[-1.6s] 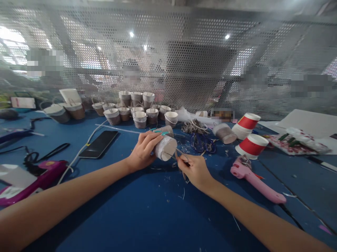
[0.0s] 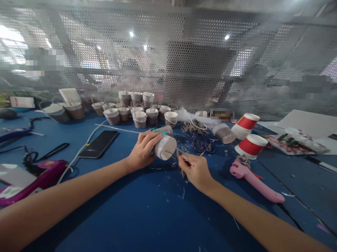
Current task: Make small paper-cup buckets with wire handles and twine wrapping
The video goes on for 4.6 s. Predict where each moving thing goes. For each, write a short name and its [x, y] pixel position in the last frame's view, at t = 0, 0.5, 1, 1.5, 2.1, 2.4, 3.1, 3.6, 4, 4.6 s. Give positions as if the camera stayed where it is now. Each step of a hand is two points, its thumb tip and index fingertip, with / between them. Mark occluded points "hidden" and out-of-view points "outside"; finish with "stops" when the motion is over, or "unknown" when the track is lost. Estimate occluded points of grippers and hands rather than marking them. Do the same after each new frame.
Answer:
twine-wrapped paper cup bucket with handle: [165, 147] [165, 147] [167, 134] [169, 133] stops
left hand: [156, 147]/[164, 135] [158, 147]/[164, 134] [163, 139]/[163, 124] [165, 136]/[165, 123] stops
right hand: [180, 156]/[186, 170] [179, 155]/[184, 168] [178, 144]/[181, 150] [178, 140]/[181, 149] stops

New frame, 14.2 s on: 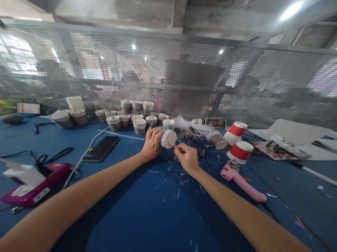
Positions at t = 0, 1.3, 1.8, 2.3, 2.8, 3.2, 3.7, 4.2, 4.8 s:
left hand: [163, 141]/[165, 130] [163, 141]/[164, 129] [163, 142]/[165, 130] [163, 142]/[165, 130] [163, 142]/[165, 130] [163, 141]/[165, 130] [163, 142]/[165, 131] [165, 142]/[163, 129] [174, 148]/[162, 130]
right hand: [175, 146]/[178, 155] [176, 145]/[178, 154] [176, 145]/[176, 153] [175, 145]/[179, 154] [174, 146]/[179, 154] [174, 146]/[179, 154] [174, 146]/[179, 154] [175, 149]/[177, 149] [175, 151]/[176, 138]

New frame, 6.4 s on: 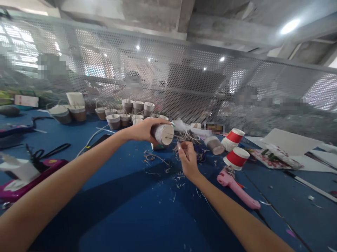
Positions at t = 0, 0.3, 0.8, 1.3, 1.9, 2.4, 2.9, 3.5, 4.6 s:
twine-wrapped paper cup bucket with handle: [163, 134] [165, 142] [166, 143] [166, 142] [164, 134] [158, 134] [157, 135] [175, 140] [182, 151]
left hand: [159, 143]/[172, 125] [158, 150]/[175, 134] [160, 152]/[178, 135] [160, 152]/[176, 136] [159, 147]/[172, 126] [152, 145]/[169, 123] [148, 142]/[169, 125] [168, 154]/[191, 123] [176, 157]/[204, 147]
right hand: [177, 148]/[178, 147] [175, 148]/[175, 156] [176, 149]/[177, 160] [175, 148]/[174, 157] [179, 150]/[180, 145] [160, 172]/[171, 140] [157, 176]/[168, 144] [158, 174]/[167, 146] [161, 176]/[158, 157]

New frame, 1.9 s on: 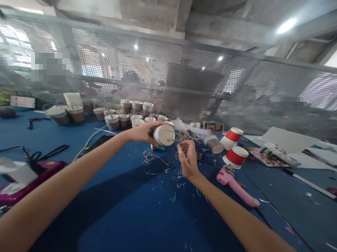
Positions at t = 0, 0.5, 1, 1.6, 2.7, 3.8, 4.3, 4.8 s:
twine-wrapped paper cup bucket with handle: [164, 134] [158, 134] [157, 135] [175, 140] [182, 151] [182, 152] [166, 122] [163, 119]
left hand: [159, 147]/[172, 126] [152, 145]/[169, 123] [148, 143]/[169, 125] [168, 155]/[191, 123] [177, 157]/[205, 147] [176, 153]/[204, 152] [163, 127]/[178, 111] [157, 124]/[171, 108]
right hand: [179, 150]/[180, 145] [160, 172]/[171, 140] [157, 177]/[168, 145] [158, 175]/[167, 146] [161, 176]/[158, 157] [161, 173]/[161, 163] [166, 158]/[179, 139] [167, 158]/[178, 140]

